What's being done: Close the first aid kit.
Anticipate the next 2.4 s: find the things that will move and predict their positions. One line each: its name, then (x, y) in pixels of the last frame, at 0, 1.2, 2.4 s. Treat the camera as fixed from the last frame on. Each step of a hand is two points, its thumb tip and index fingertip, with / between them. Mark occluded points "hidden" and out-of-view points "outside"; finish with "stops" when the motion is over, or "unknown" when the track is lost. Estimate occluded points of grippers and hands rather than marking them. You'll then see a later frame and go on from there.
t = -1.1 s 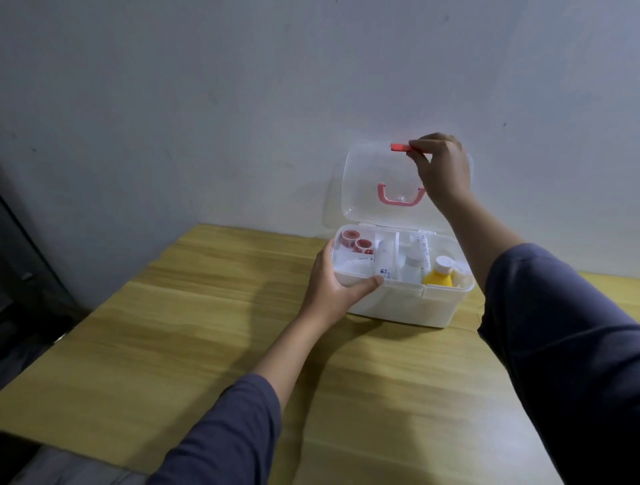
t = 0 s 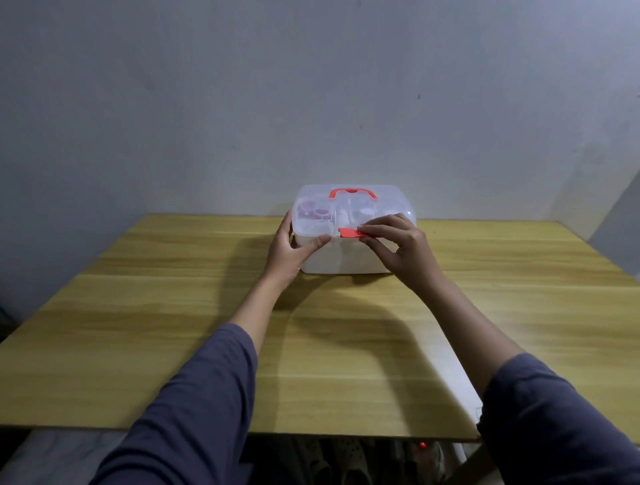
translucent first aid kit with red latch and handle: (352, 228) (351, 228) (387, 208)
left hand: (329, 236)/(306, 209) (327, 232)/(309, 209) (374, 209)/(341, 186)
right hand: (364, 238)/(360, 229) (352, 238)/(363, 202) (408, 212)/(440, 183)

